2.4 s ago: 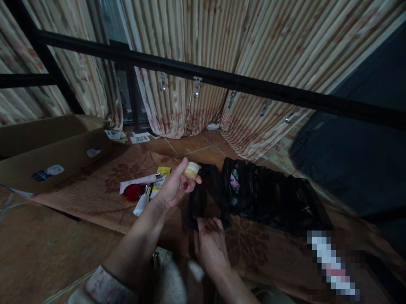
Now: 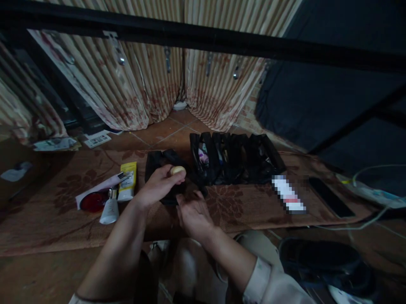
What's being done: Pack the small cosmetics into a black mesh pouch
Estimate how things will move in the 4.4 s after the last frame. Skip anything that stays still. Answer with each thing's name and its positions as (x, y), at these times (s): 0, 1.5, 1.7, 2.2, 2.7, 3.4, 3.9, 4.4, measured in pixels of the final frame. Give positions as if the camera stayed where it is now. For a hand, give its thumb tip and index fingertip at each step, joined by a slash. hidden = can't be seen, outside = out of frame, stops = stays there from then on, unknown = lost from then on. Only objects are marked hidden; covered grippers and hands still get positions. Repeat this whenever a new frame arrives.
left hand: (187, 173)/(184, 175) (182, 175)/(180, 172) (181, 174)/(182, 169) (180, 178)/(181, 167) (179, 180)/(181, 168) (179, 181)/(181, 169) (182, 178)/(183, 172) (185, 170)/(180, 178)

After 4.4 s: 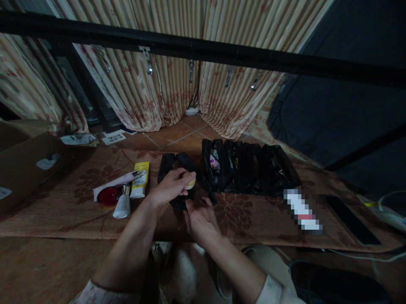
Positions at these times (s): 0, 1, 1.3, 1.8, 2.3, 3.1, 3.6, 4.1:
small pale yellow cosmetic jar: (190, 182) (190, 182) (190, 182) (190, 182) (190, 183) (199, 251) (222, 286) (218, 268)
black mesh pouch: (185, 182) (185, 183) (185, 182) (185, 183) (184, 182) (196, 238) (216, 281) (229, 277)
left hand: (198, 174)/(192, 181) (198, 175)/(194, 181) (197, 175)/(194, 181) (198, 175)/(194, 181) (198, 178)/(194, 182) (206, 246)/(199, 242) (238, 284)/(222, 281) (234, 267)/(217, 251)
right hand: (187, 211)/(185, 208) (187, 211)/(185, 209) (187, 211)/(185, 209) (187, 212)/(185, 209) (188, 216)/(184, 210) (215, 275)/(201, 261) outside outside

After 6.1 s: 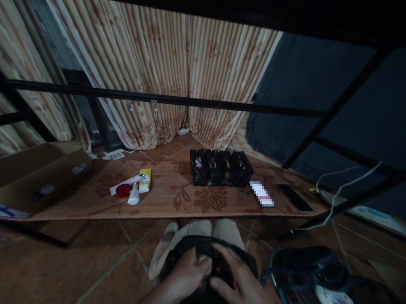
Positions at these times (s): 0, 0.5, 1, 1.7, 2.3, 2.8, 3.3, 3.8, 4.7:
small pale yellow cosmetic jar: (207, 266) (191, 216) (181, 190) hidden hidden (178, 200) stops
black mesh pouch: (209, 260) (197, 224) (186, 195) (187, 189) (188, 191) (186, 195) stops
white dropper bottle with silver collar: (134, 195) (134, 195) (134, 195) (134, 195) (134, 195) (134, 195) (134, 194) (139, 194) (148, 191)
left hand: (212, 258)/(209, 258) (194, 209)/(191, 220) (185, 188)/(183, 192) (179, 203)/(186, 207) (179, 206)/(190, 208) (147, 201)/(147, 190) (141, 196)/(131, 198) (138, 197)/(143, 193) (145, 188)/(153, 186)
right hand: (217, 286)/(212, 246) (219, 244)/(202, 242) (195, 205)/(192, 201) (203, 191)/(199, 187) (202, 200)/(198, 184) (201, 202)/(197, 185) stops

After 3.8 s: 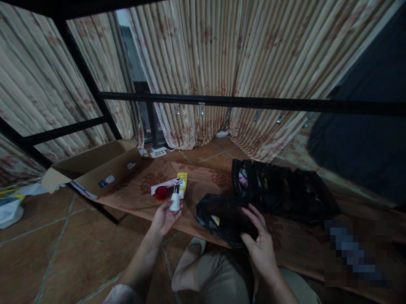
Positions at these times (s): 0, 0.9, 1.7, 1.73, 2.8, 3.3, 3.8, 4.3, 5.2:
white dropper bottle with silver collar: (175, 200) (184, 198) stops
left hand: (174, 203)/(179, 200) (182, 195)/(189, 194) (183, 196)/(190, 194) stops

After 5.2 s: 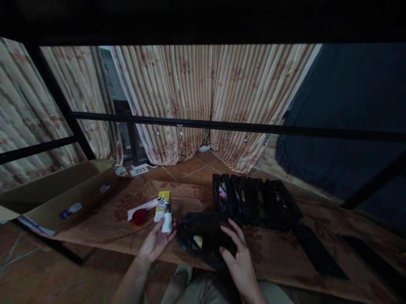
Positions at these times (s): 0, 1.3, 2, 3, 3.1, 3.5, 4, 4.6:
left hand: (166, 221)/(171, 215) (172, 234)/(171, 213) (171, 234)/(170, 214) (170, 226)/(171, 215) (169, 225)/(171, 216) stops

